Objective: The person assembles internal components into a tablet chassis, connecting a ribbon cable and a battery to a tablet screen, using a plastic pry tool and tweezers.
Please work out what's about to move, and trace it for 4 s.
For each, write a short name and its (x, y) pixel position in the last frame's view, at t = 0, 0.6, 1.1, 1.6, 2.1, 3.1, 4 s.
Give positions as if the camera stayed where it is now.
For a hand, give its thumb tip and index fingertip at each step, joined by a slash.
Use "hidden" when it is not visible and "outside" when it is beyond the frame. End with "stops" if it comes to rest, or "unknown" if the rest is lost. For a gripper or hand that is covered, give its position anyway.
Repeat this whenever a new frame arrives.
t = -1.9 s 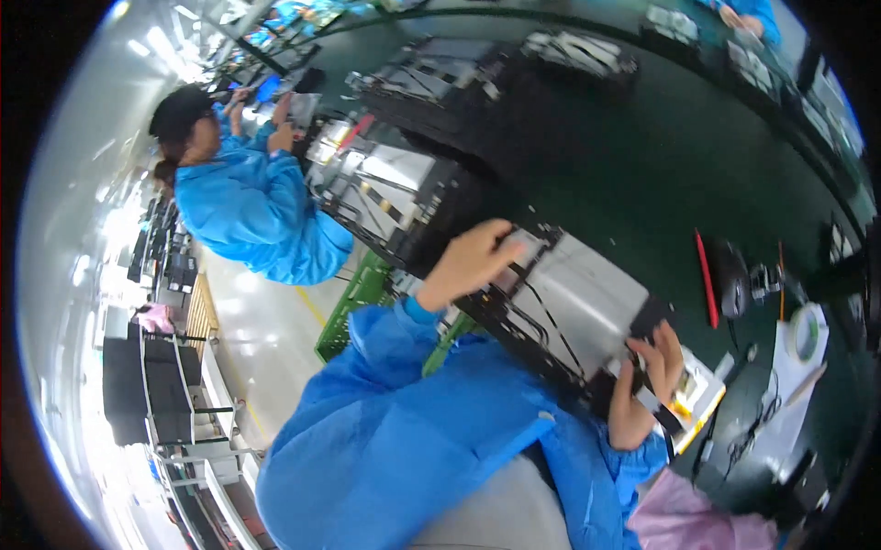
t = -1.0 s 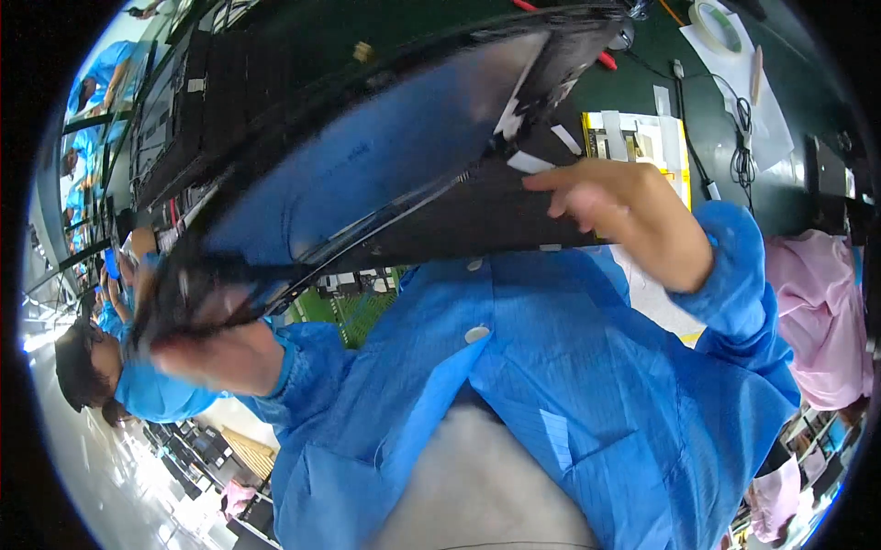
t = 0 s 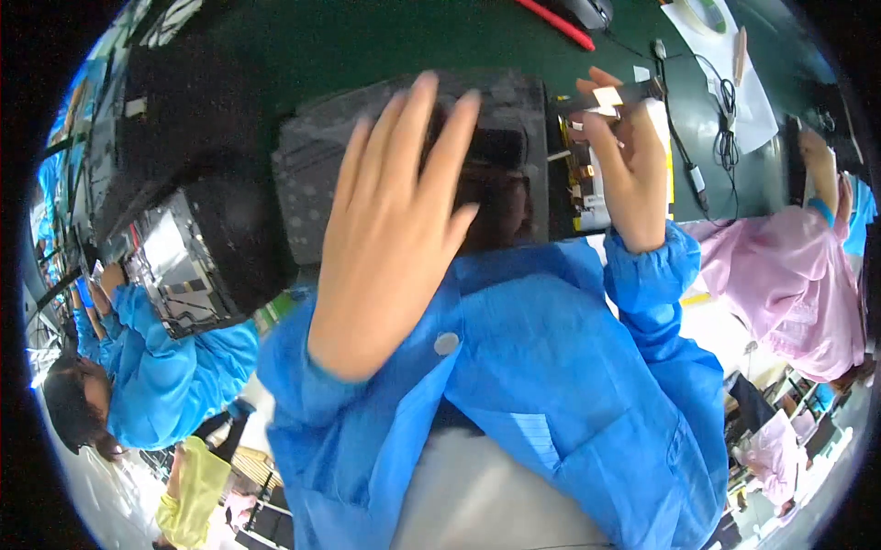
left hand: (452, 203)/(475, 97) (604, 161)/(571, 146) (553, 158)/(541, 161) (540, 160)/(529, 162) (538, 162)/(527, 163) (550, 163)/(538, 158) (581, 194)/(594, 188)
right hand: (588, 122)/(595, 80) (621, 168)/(611, 138) (615, 176)/(612, 152) (611, 174)/(609, 156) (605, 177)/(600, 158) (591, 207)/(581, 173) (605, 189)/(603, 168)

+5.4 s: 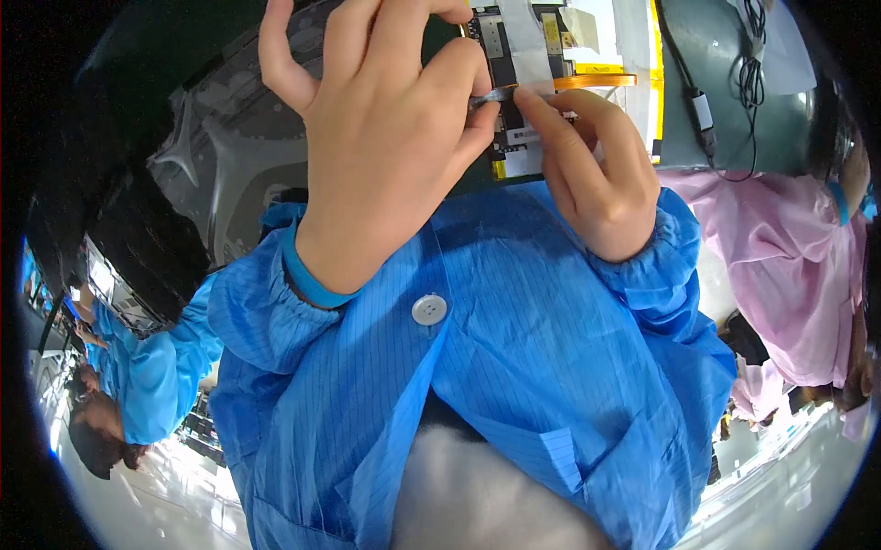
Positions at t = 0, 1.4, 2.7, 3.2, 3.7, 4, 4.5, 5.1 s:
tablet screen assembly: (296, 121) (225, 177) (257, 175) (267, 157) (274, 150) (274, 150) (295, 139) (303, 141)
clear protective film: (282, 121) (282, 121) (282, 121) (282, 121) (310, 134) (276, 231) (352, 230) (273, 282)
left hand: (531, 68)/(498, 76) (162, 274)/(130, 236) (212, 259)/(161, 229) (241, 248)/(159, 227) (139, 170)/(139, 155) (152, 349)/(162, 346) (122, 277)/(130, 196) (138, 278)/(127, 211)
right hand: (553, 150)/(531, 98) (634, 43)/(597, 8) (376, 250)/(321, 239) (416, 216)/(355, 205) (415, 199)/(340, 187) (411, 125)/(315, 72) (396, 194)/(354, 171) (341, 345)/(304, 339)

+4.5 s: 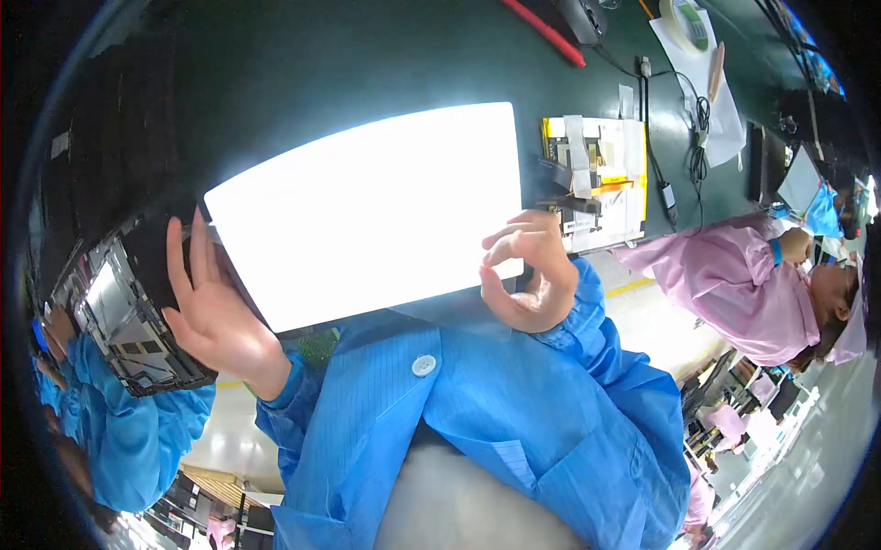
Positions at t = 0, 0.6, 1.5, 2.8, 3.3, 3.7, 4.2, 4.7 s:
tablet screen assembly: (379, 213) (378, 217) (368, 211) (354, 228) (364, 223) stops
clear protective film: (413, 302) (351, 343) (538, 261) (535, 255) (507, 268) (395, 296) (309, 244) (220, 274)
left hand: (161, 309)/(176, 222) (174, 319)/(167, 238) (233, 280)/(198, 233) (201, 322)/(196, 240) (210, 314)/(201, 238) (351, 393)/(345, 371) (368, 360)/(301, 289) (152, 349)/(137, 326)
right hand: (481, 267)/(482, 243) (434, 395)/(406, 390) (568, 188)/(557, 194) (594, 200)/(595, 205) (540, 221)/(549, 211) (449, 268)/(439, 253) (394, 390)/(327, 340) (551, 303)/(536, 289)

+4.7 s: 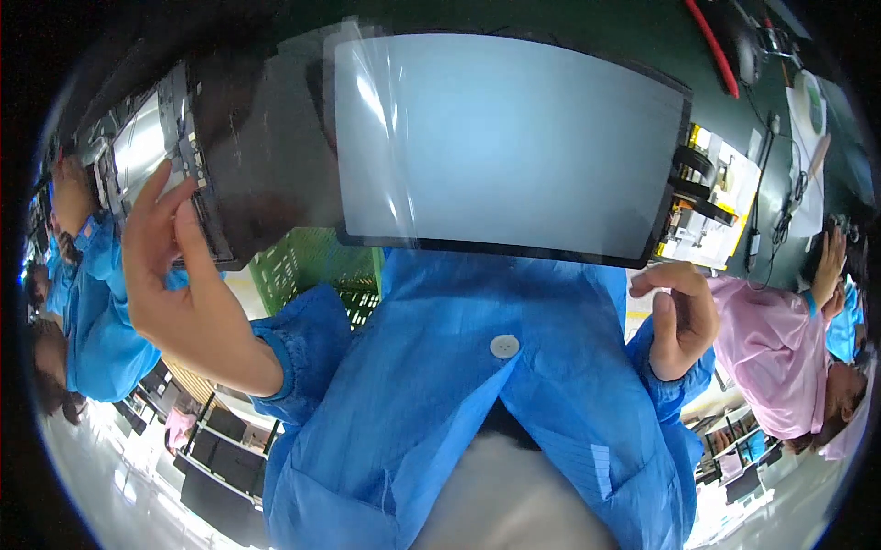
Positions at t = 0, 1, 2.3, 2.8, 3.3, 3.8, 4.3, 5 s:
tablet screen assembly: (507, 144) (507, 144) (507, 144) (507, 144) (507, 144) (495, 149) (500, 146) (486, 140)
clear protective film: (296, 144) (258, 184) (516, 142) (507, 143) stops
white USB cable: hidden hidden (701, 166) (687, 168) (769, 231) (696, 266) (697, 267) (733, 267)
left hand: (181, 201)/(172, 168) (167, 195)/(163, 165) (627, 123)/(662, 57) (662, 204)/(697, 93) (562, 200)/(583, 73) (383, 194)/(310, 118) (404, 205)/(332, 107) unknown
right hand: (655, 296)/(648, 277) (665, 289)/(648, 278) (698, 242)/(682, 195) (687, 219)/(683, 181) (754, 247)/(731, 222) (689, 271)/(661, 264) (692, 270)/(658, 267) (739, 264)/(731, 241)

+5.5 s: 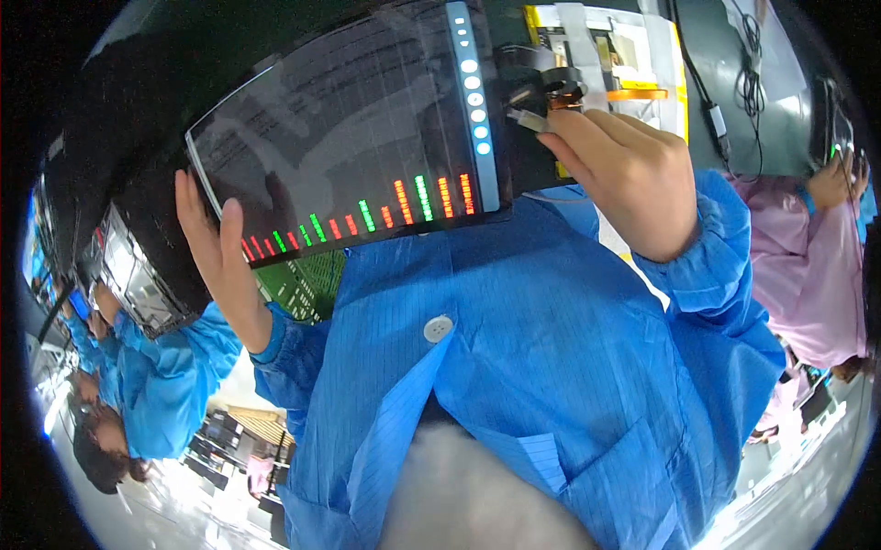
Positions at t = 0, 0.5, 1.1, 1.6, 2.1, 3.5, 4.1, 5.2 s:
tablet screen assembly: (355, 137) (355, 144) (356, 145) (354, 141) (346, 146) (352, 141) (346, 152) (344, 155)
clear protective film: (355, 132) (355, 132) (355, 132) (355, 132) (345, 140) (351, 140) (346, 147) (345, 148)
white USB cable: (540, 125) (551, 114) (546, 129) (545, 134) (520, 159) (529, 208) (520, 170) (529, 176)
left hand: (235, 198)/(182, 174) (230, 199)/(191, 167) (234, 202)/(191, 168) (231, 196)/(188, 154) (218, 195)/(188, 133) (478, 206)/(464, 8) (215, 153)/(178, 124) (466, 183)/(418, 17)
right hand: (554, 147)/(567, 137) (554, 132)/(571, 121) (563, 141)/(564, 127) (569, 143)/(566, 130) (548, 161)/(546, 151) (546, 213)/(549, 194) (531, 194)/(541, 185) (524, 202)/(526, 178)

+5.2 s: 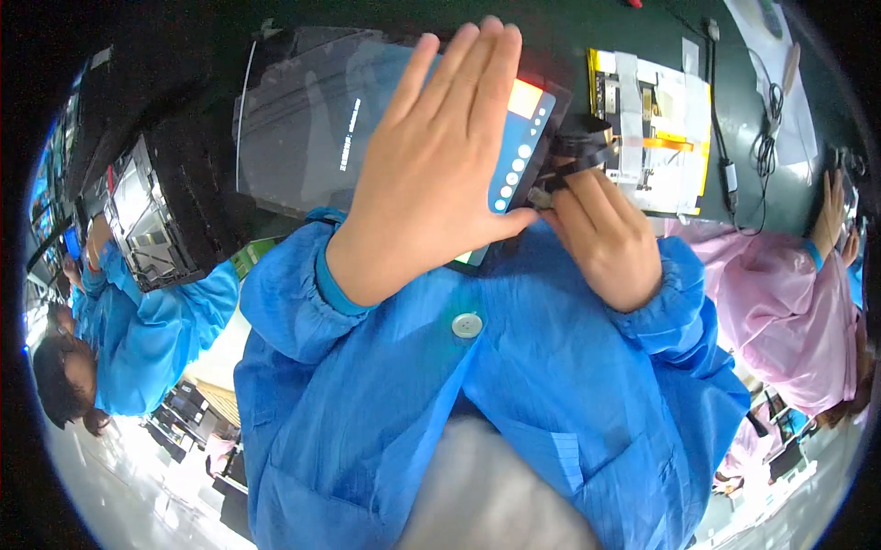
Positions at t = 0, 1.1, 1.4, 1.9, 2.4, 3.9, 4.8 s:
white USB cable: (545, 201) (684, 226) (637, 233) (637, 233) hidden hidden hidden
black cable with silver USB adapter: (730, 177) (730, 177) (730, 177) (730, 177) (569, 195) (506, 219) (506, 219)
left hand: (509, 193)/(515, 34) (459, 235)/(430, 51) (431, 232)/(337, 76) (331, 247)/(330, 210) (255, 194)/(227, 148) (244, 194)/(197, 148) (346, 178)/(238, 91)
right hand: (554, 221)/(560, 199) (685, 229)/(680, 237) (712, 202)/(716, 214) (763, 80)/(756, 63) (570, 218)/(598, 222) unknown

